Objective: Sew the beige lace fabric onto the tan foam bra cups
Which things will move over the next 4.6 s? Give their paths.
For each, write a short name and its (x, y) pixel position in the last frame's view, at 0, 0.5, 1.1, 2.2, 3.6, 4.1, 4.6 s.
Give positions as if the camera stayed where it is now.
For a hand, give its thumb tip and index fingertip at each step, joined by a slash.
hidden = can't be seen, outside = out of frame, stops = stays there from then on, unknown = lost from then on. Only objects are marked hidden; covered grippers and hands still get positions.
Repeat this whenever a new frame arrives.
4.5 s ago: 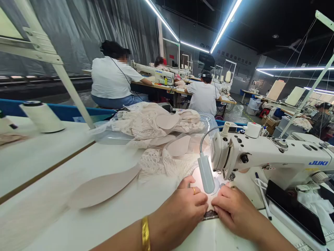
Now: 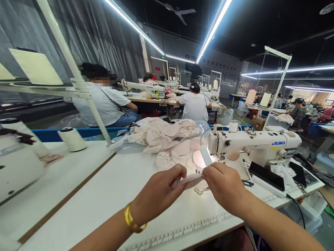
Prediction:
beige lace fabric piece: (193, 183) (200, 186) (204, 192) (206, 190) (200, 185) (186, 218) (180, 213)
tan foam bra cup: (189, 181) (201, 184) (206, 183) (207, 181) (198, 180) (192, 219) (194, 214)
right hand: (207, 177)/(203, 181) (209, 185)/(209, 191) (214, 185)/(210, 190) (216, 181)/(211, 184) (200, 184)/(201, 175) unknown

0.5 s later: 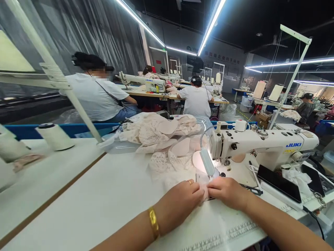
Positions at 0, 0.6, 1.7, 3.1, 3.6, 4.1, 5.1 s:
beige lace fabric piece: (201, 190) (206, 195) (208, 192) (200, 190) (181, 235) (171, 235) (210, 218)
tan foam bra cup: (202, 191) (208, 190) (209, 187) (198, 188) (190, 241) (194, 238) (210, 211)
left hand: (194, 197)/(195, 207) (203, 193)/(205, 199) (204, 187)/(211, 187) (194, 215)/(205, 204) (175, 212)/(178, 204) (177, 228)/(186, 208) (197, 240)/(197, 246)
right hand: (211, 191)/(211, 198) (218, 192)/(213, 198) (220, 187)/(214, 190) (201, 193)/(202, 180) unknown

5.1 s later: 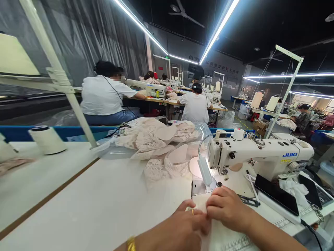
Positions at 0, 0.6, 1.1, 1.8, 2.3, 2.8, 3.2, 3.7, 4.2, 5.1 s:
beige lace fabric piece: (206, 234) (199, 225) (201, 225) (207, 212) (206, 207) (210, 201) (212, 199) (207, 198) (210, 198) (206, 197)
tan foam bra cup: (206, 224) (206, 210) (206, 208) (207, 200) (207, 193) (206, 188) (207, 187) (195, 172) (202, 187) (200, 185)
left hand: outside (192, 222)/(193, 230) (195, 217)/(198, 225) (190, 205)/(192, 210) (194, 197)/(194, 208) (200, 190)/(198, 203) unknown
right hand: (207, 209)/(207, 216) (219, 195)/(212, 202) (220, 194)/(213, 201) (220, 195)/(215, 203) (218, 203)/(219, 211) (225, 195)/(219, 197) (225, 187)/(217, 190) (210, 206)/(206, 191) (221, 193)/(215, 197) (222, 194)/(210, 192)

